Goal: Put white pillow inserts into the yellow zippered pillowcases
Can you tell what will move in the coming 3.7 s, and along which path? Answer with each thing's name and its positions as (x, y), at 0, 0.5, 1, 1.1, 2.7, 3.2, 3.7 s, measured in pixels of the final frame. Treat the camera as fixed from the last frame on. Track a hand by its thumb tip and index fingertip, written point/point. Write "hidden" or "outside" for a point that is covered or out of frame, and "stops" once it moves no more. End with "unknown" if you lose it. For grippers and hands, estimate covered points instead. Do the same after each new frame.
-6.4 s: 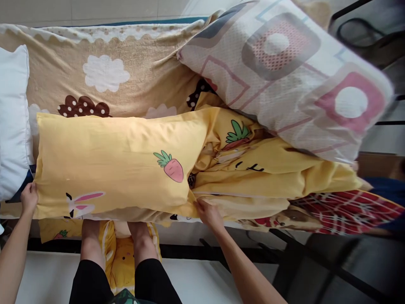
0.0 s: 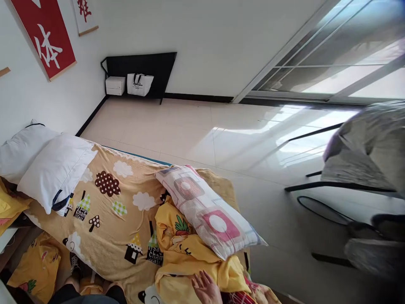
yellow zippered pillowcase: (202, 269) (183, 261) (136, 242) (95, 209) (94, 232) (81, 228) (64, 232)

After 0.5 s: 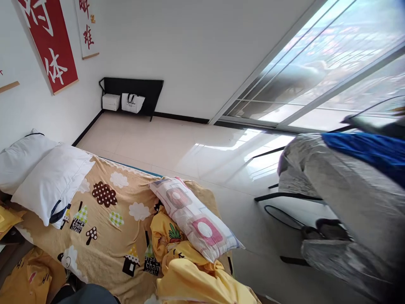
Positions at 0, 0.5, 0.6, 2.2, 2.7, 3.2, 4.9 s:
yellow zippered pillowcase: (181, 264) (151, 241) (108, 216) (99, 241) (89, 237) (75, 241) hidden

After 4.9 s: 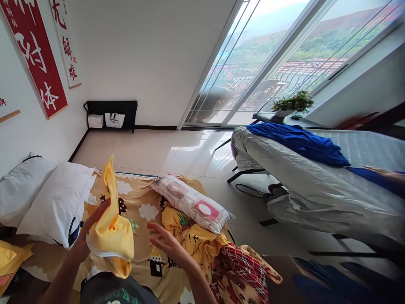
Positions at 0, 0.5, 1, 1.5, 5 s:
yellow zippered pillowcase: hidden (121, 239) (131, 232) (123, 234) (130, 230)
right hand: (151, 240)/(147, 227) (149, 199)/(147, 202) (135, 218)/(134, 223) (150, 235)/(145, 237) (173, 267)/(174, 268)

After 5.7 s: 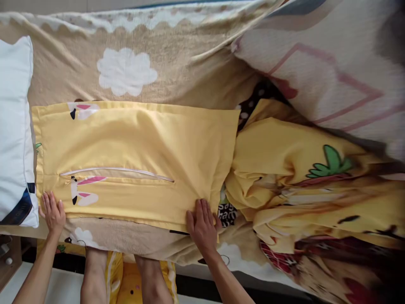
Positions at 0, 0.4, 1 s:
left hand: (61, 202)/(49, 193) (105, 141)/(105, 128) (70, 126)/(61, 114)
right hand: (191, 212)/(198, 199) (109, 149)/(107, 136) (197, 135)/(211, 121)

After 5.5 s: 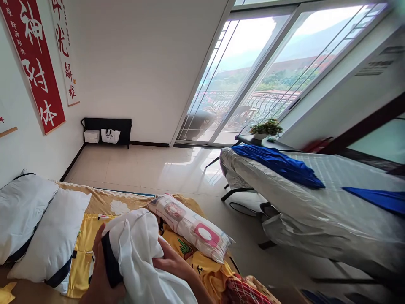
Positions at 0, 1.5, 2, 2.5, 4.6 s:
yellow zippered pillowcase: (87, 253) (87, 253) (87, 253) (119, 221) (114, 223)
white pillow insert with navy corner: (139, 258) (166, 256) (173, 228) (148, 255) (147, 256)
left hand: (125, 273)/(105, 229) (93, 272)/(96, 275) unknown

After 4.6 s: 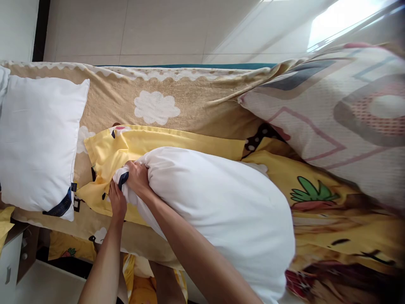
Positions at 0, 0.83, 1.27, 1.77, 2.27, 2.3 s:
yellow zippered pillowcase: (130, 152) (137, 149) (138, 148) (154, 153) (170, 159) (168, 158)
white pillow insert with navy corner: (212, 211) (201, 213) (196, 212) (193, 217) (199, 209) (199, 209)
left hand: (113, 186)/(112, 177) (114, 223)/(115, 226) (113, 209)/(115, 211) (114, 165)/(115, 163) (128, 181)/(135, 173) (122, 182)/(127, 174)
right hand: (127, 172)/(125, 169) (110, 195)/(105, 190) (175, 179)/(171, 158) (154, 192)/(146, 176) (154, 164)/(147, 159) (156, 165)/(148, 161)

